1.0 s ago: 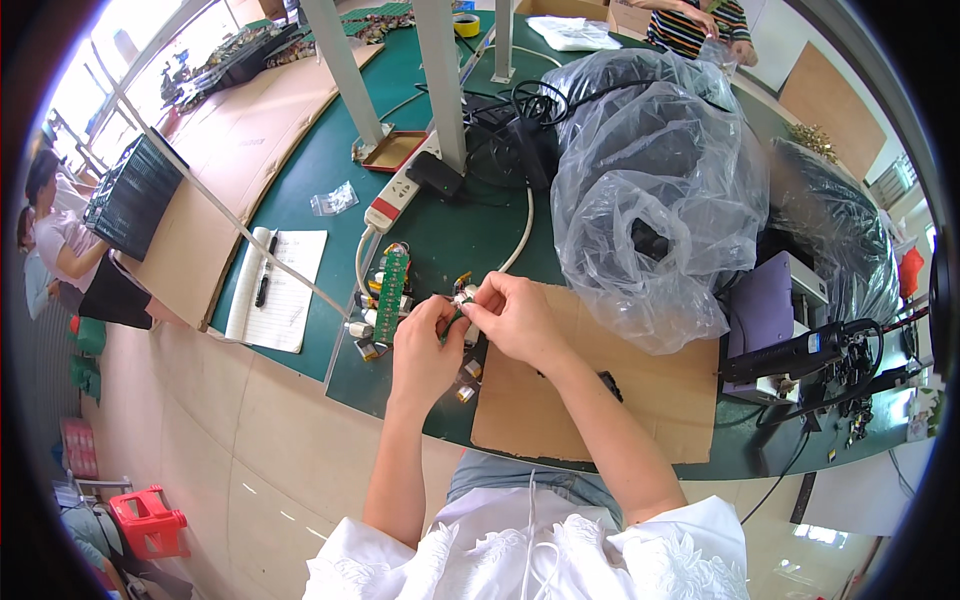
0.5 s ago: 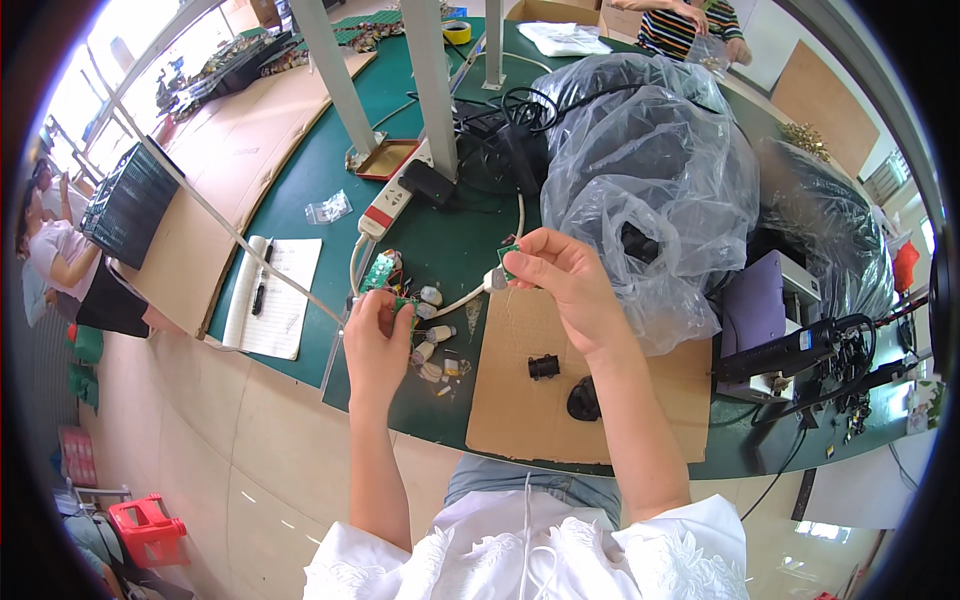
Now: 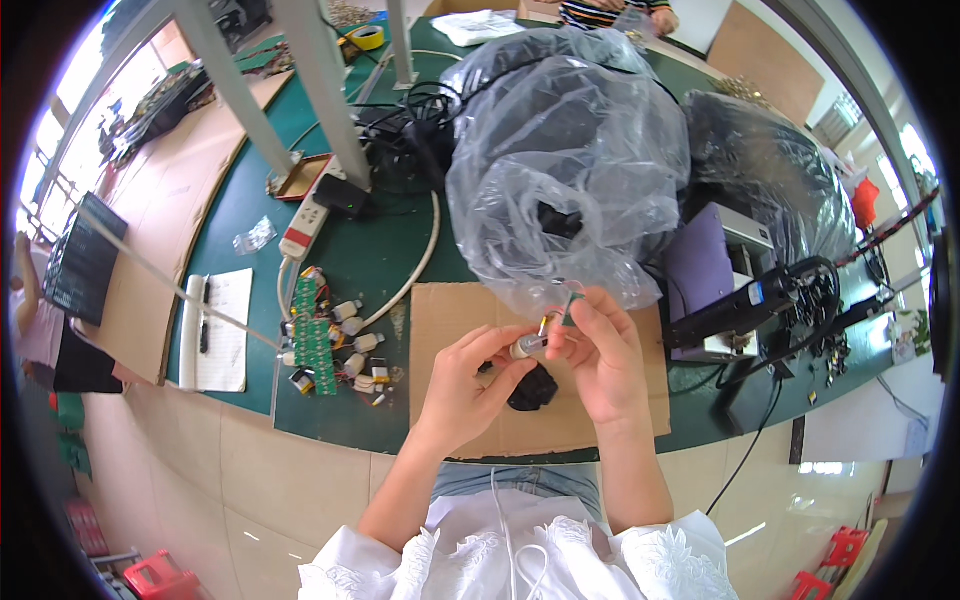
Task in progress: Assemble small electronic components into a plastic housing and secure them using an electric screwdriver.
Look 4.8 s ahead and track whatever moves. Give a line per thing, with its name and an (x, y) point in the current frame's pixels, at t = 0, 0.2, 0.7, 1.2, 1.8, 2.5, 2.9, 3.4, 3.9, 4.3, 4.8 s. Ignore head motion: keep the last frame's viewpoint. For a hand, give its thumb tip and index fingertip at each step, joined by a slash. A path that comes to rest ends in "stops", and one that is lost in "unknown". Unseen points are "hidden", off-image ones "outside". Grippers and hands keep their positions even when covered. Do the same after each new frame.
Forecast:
small motor wired to a green circuit board and battery: (537, 340) (582, 356) (570, 389) (557, 391) (540, 386) (539, 388) (539, 387) (544, 389) (544, 388) (537, 386) (550, 398)
left hand: (524, 364)/(526, 331) (558, 379)/(568, 347) (565, 400)/(557, 362) (543, 408)/(539, 384) (516, 407)/(522, 366) (517, 405)/(527, 368) (527, 405)/(532, 368) (536, 401)/(537, 371) (537, 392)/(535, 371) (530, 385)/(527, 368) (543, 405)/(532, 386)
right hand: (576, 308)/(570, 305) (621, 344)/(626, 333) (573, 407)/(573, 376) (565, 406)/(567, 376) (548, 397)/(544, 379) (555, 394)/(551, 382) (551, 393)/(552, 386) (557, 395)/(554, 361) (549, 400)/(544, 382) (544, 397)/(539, 377) (581, 385)/(581, 359)

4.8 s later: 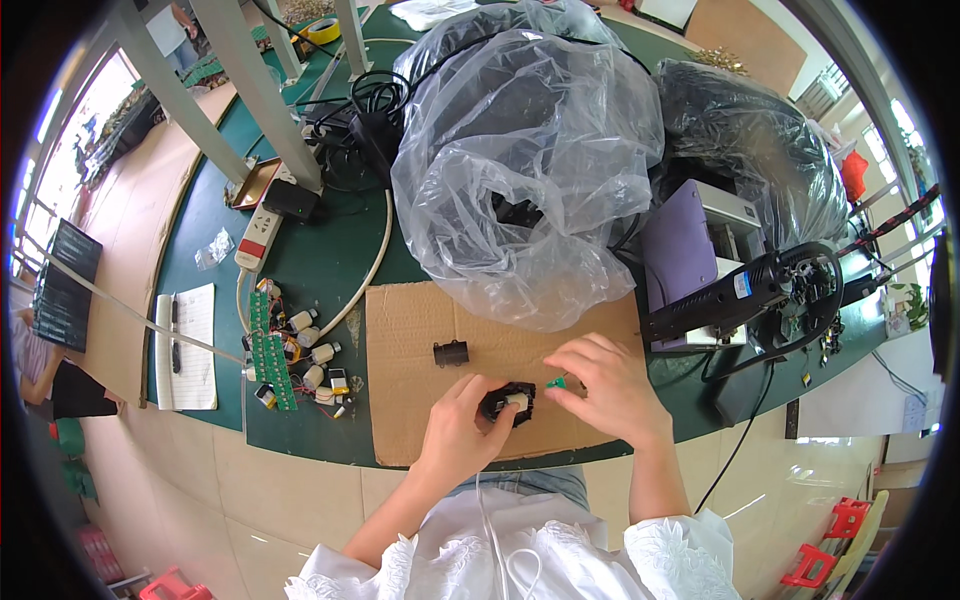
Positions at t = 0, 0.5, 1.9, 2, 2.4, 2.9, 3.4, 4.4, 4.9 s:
small black plastic motor cover: (450, 352) (445, 357) (495, 397) (495, 397) (496, 397) (507, 400) (511, 413) (517, 393) (525, 380)
left hand: (512, 408)/(499, 388) (497, 401)/(483, 384) (490, 422)/(481, 392) (490, 422)/(480, 392) (487, 421)/(480, 400) (494, 427)/(486, 399) (504, 437)/(497, 401) (495, 405)/(493, 385) (504, 374)/(497, 365)
right hand: (553, 385)/(551, 357) (461, 357)/(450, 339) (514, 412)/(509, 393) (512, 414)/(507, 396) (507, 412)/(507, 399) (509, 429)/(511, 390) (518, 446)/(513, 403) (512, 411)/(508, 384) (519, 383)/(511, 392)

